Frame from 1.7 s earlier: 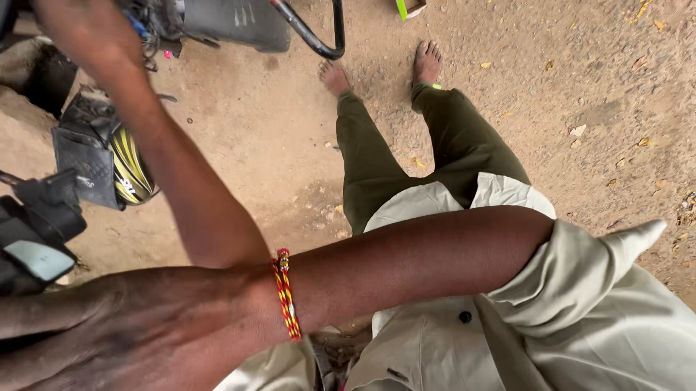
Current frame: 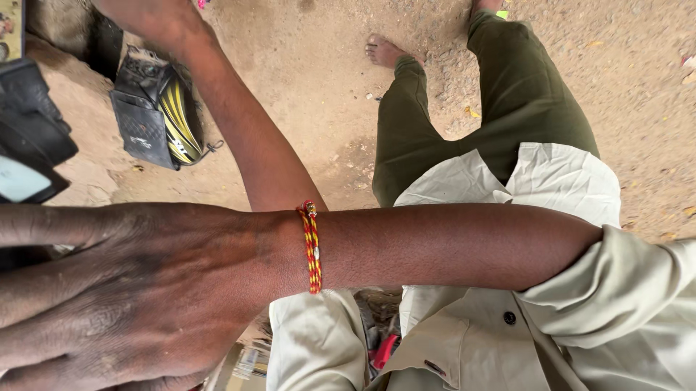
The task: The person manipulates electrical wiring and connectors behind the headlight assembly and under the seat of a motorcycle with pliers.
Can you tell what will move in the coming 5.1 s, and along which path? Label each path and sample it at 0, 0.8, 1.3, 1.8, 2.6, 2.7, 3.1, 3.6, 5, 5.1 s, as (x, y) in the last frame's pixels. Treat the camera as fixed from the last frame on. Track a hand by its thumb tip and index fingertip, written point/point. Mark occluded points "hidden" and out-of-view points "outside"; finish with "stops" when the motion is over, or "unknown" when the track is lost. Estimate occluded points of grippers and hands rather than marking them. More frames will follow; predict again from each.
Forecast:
right hand: outside/(36, 379) outside outside/(43, 374) outside/(20, 390) outside outside outside outside outside outside

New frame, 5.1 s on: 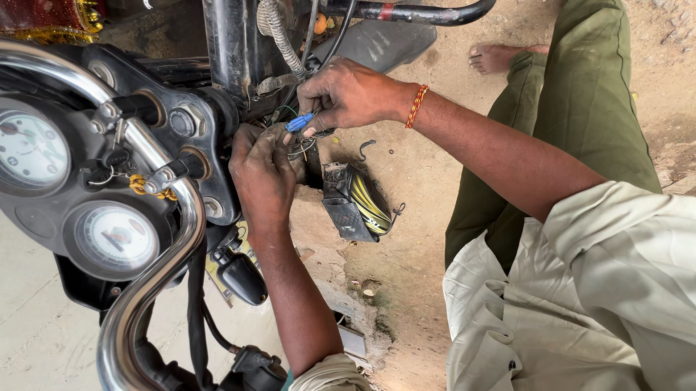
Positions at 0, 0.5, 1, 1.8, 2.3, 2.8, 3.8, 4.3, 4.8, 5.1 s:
wiring bundle with colored connectors: (296, 133) (266, 145) (253, 155) (257, 166) (255, 183) (275, 185) (252, 187) (259, 197) (252, 191) (262, 182)
left hand: (284, 137)/(281, 128) (279, 159)/(259, 158) (248, 184)/(232, 178) (250, 193)/(259, 158) (252, 181)/(264, 158) (263, 181)/(265, 169) (265, 175)/(262, 160) (258, 176)/(261, 159) (254, 178)/(254, 162) (260, 172)/(254, 161)
right hand: (309, 137)/(315, 120) (320, 125)/(319, 117) (289, 176)/(267, 136) (300, 198)/(266, 143) (260, 175)/(246, 157) (241, 167)/(248, 162) (220, 169)/(234, 135) (229, 182)/(257, 155) (215, 175)/(223, 143) (246, 132)/(251, 143)

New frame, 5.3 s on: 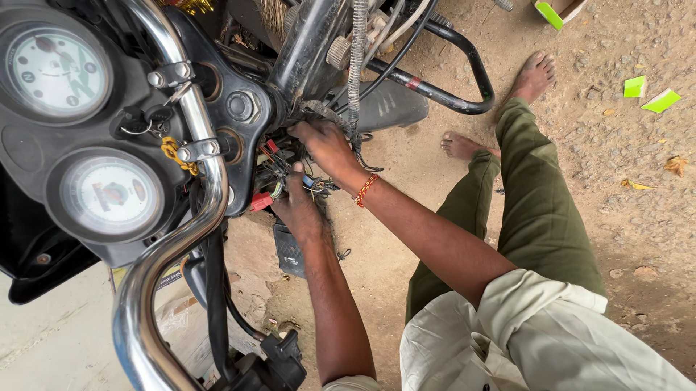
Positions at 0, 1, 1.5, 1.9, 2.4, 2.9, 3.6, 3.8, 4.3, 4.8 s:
wiring bundle with colored connectors: (291, 176) (282, 170) (288, 170) (281, 178) (276, 182) (271, 175) (313, 173) (321, 148) (319, 164) (322, 164)
left hand: (299, 164)/(284, 157) (280, 164)/(281, 157) (255, 180)/(272, 162) (253, 212)/(272, 189) (302, 202)/(299, 184) (310, 205)/(303, 187) (388, 249)/(403, 248) (460, 262)/(456, 252) (264, 166)/(276, 140) (281, 168)/(282, 152)
right hand: (294, 128)/(291, 139) (299, 197)/(293, 156) (302, 220)/(309, 165) (300, 221)/(290, 184) (280, 208)/(267, 175) (261, 228)/(243, 178) (317, 208)/(332, 151) (329, 180)/(326, 146) (325, 141)/(335, 156) (329, 138)/(333, 149)

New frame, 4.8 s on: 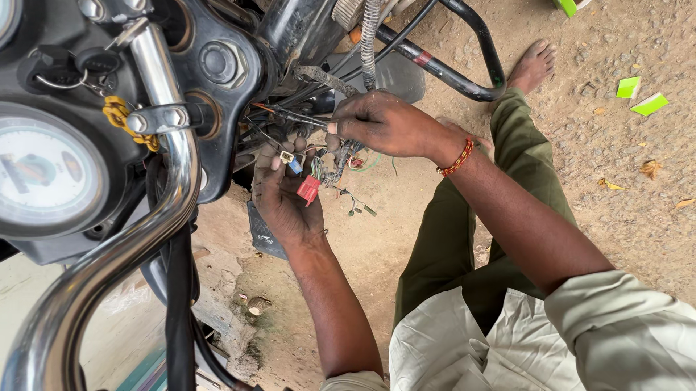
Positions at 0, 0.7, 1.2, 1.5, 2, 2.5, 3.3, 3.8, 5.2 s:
wiring bundle with colored connectors: (320, 159) (317, 153) (318, 153) (312, 147) (313, 145) (305, 149) (308, 144) (315, 158) (315, 135)
left hand: (274, 160)/(275, 142) (309, 168)/(282, 153) (294, 155)/(283, 140) (306, 161)/(290, 151) (317, 150)/(298, 141) (319, 163)/(280, 141) (302, 154)/(275, 130) (297, 187)/(312, 187) (276, 110)/(286, 101)
right hand: (331, 132)/(333, 143) (329, 155)/(309, 114) (313, 147)/(302, 127) (319, 138)/(305, 119) (322, 144)/(307, 126) (283, 156)/(279, 142) (295, 151)/(287, 114) (306, 140)/(302, 105) (312, 153)/(334, 155)

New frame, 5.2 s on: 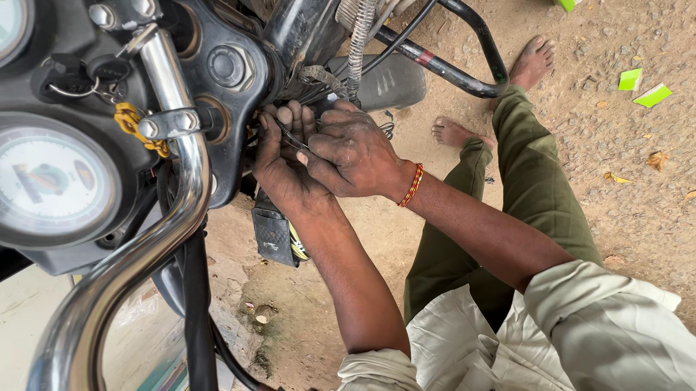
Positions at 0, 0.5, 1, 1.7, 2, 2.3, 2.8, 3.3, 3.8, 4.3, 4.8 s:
wiring bundle with colored connectors: (304, 141) (301, 141) (308, 139) (299, 129) (297, 123) (294, 119) (306, 130) (309, 136) (307, 142) stops
left hand: (264, 119)/(272, 110) (267, 122)/(266, 106) (294, 136)/(277, 118) (289, 137)/(280, 117) (295, 127)/(281, 108) (301, 130)/(287, 108) (287, 132)/(297, 134) (308, 144)/(306, 135) (304, 140)/(302, 131) (309, 146)/(302, 138) (307, 149)/(308, 137)
right hand: (302, 160)/(324, 160) (302, 167)/(323, 162) (315, 140)/(328, 144) (286, 147)/(288, 119) (294, 128)/(297, 112) (295, 122)/(302, 108) (289, 114)/(294, 116) (295, 144)/(298, 129) (289, 133)/(290, 126) (297, 148)/(294, 127) (291, 119)/(297, 115)

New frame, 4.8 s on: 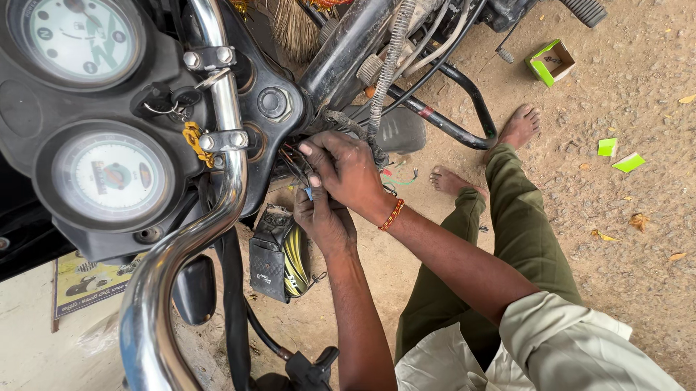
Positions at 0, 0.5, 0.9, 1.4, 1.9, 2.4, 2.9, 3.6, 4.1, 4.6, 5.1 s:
left hand: (313, 180)/(315, 169) (322, 179)/(321, 172) (304, 181)/(309, 174) (298, 174)/(299, 172) (320, 180)/(306, 165) (324, 169)/(323, 167) (320, 177)/(322, 176) (321, 184)/(323, 188) (324, 177)/(323, 170) (323, 180)/(323, 182) (325, 177)/(325, 177)
right hand: (302, 152)/(308, 149) (326, 138)/(319, 135) (302, 172)/(291, 140) (314, 145)/(306, 130) (299, 161)/(296, 146) (316, 135)/(323, 147) (313, 150)/(305, 139) (300, 154)/(296, 135) (323, 131)/(326, 144) (303, 170)/(296, 139) (307, 141)/(313, 142)

